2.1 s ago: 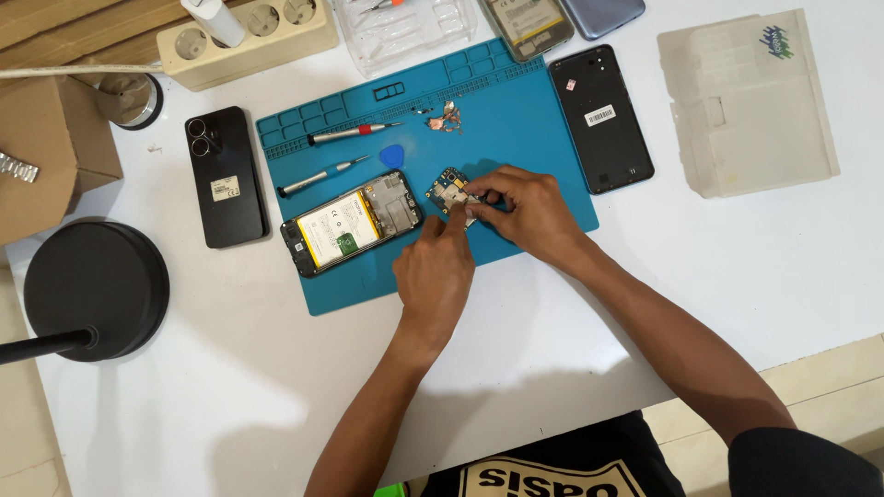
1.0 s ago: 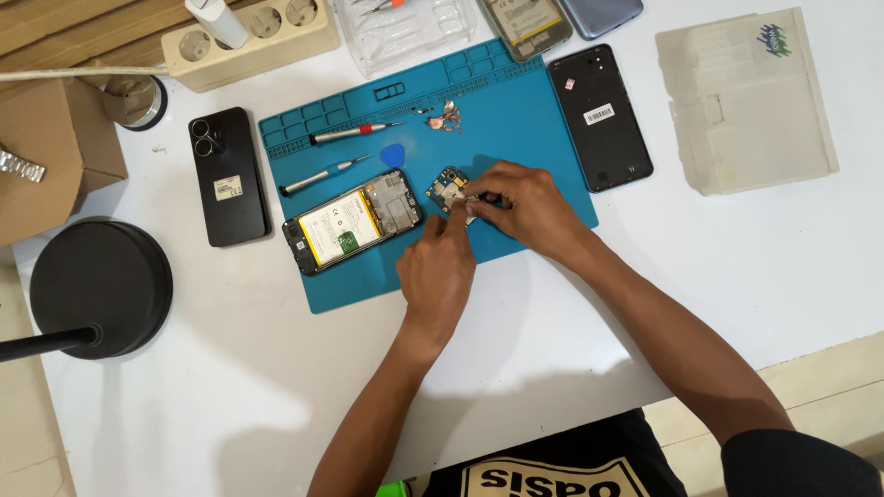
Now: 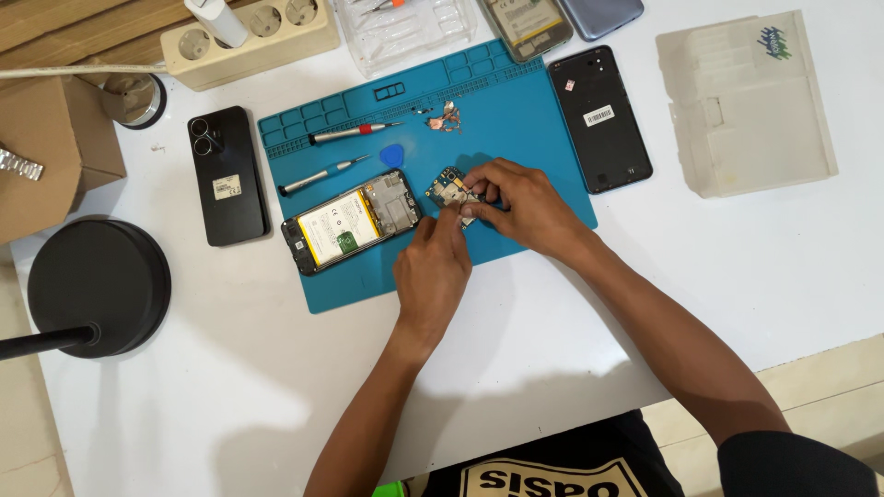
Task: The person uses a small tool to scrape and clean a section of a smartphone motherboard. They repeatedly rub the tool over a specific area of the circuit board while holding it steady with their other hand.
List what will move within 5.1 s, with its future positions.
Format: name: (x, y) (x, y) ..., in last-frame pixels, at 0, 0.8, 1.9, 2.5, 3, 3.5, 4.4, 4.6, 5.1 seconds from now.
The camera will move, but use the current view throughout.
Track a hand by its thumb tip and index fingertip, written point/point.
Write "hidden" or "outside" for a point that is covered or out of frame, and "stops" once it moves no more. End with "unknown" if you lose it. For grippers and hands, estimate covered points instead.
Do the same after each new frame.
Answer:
right hand: (464, 214)/(469, 187) (470, 211)/(463, 191) (465, 214)/(465, 188) (468, 210)/(464, 189) (474, 196)/(464, 184) (474, 204)/(469, 190) (477, 187)/(489, 183) stops

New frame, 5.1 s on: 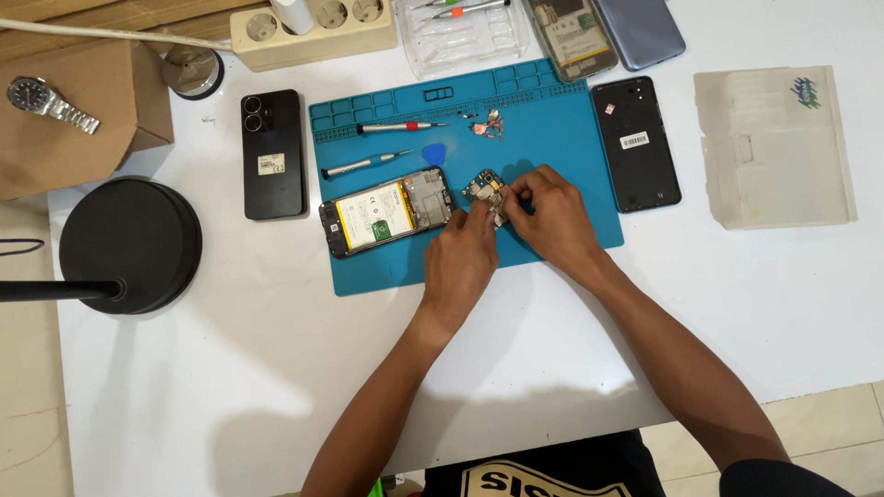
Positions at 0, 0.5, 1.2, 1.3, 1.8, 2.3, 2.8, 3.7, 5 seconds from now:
small thin scraping tool: (515, 196) (514, 198) (513, 196) (513, 197) (512, 195) (512, 194) (511, 192) (524, 180) (514, 192)
right hand: (504, 195)/(514, 196) (505, 196)/(515, 196) (504, 196)/(515, 196) (504, 197)/(517, 198) (502, 194)/(518, 195) (503, 190)/(516, 194) (498, 204)/(505, 182) (514, 182)/(511, 176) (507, 201)/(499, 185)

